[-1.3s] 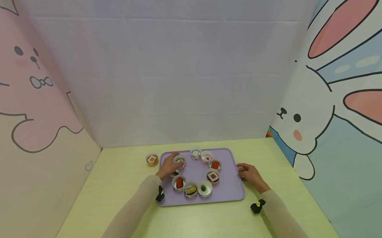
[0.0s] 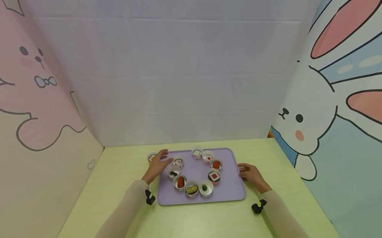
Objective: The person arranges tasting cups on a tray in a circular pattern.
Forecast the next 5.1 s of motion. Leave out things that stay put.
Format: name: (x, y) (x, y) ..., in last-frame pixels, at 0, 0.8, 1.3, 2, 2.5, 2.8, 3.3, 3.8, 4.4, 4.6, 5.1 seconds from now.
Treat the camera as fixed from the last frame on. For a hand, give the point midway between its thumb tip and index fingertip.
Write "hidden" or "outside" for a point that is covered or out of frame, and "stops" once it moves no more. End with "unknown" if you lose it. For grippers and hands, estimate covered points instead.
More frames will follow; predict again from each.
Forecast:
left hand: (169, 154) (152, 146) (147, 148) (152, 154) (154, 156) (154, 156) (154, 158) (154, 158) (152, 156) (152, 155) (157, 151)

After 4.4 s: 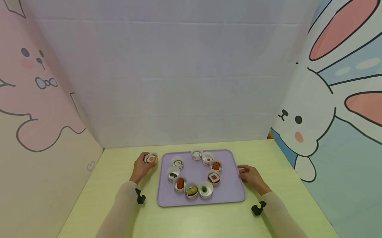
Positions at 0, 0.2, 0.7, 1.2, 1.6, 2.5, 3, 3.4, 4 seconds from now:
tasting cup with orange-centered square sushi: (151, 159) (151, 158) (155, 153) (164, 149) (173, 145) (184, 150) (186, 153) (186, 153) (187, 156)
left hand: (152, 158) (152, 156) (156, 152) (165, 148) (173, 145) (185, 149) (187, 152) (187, 152) (187, 155)

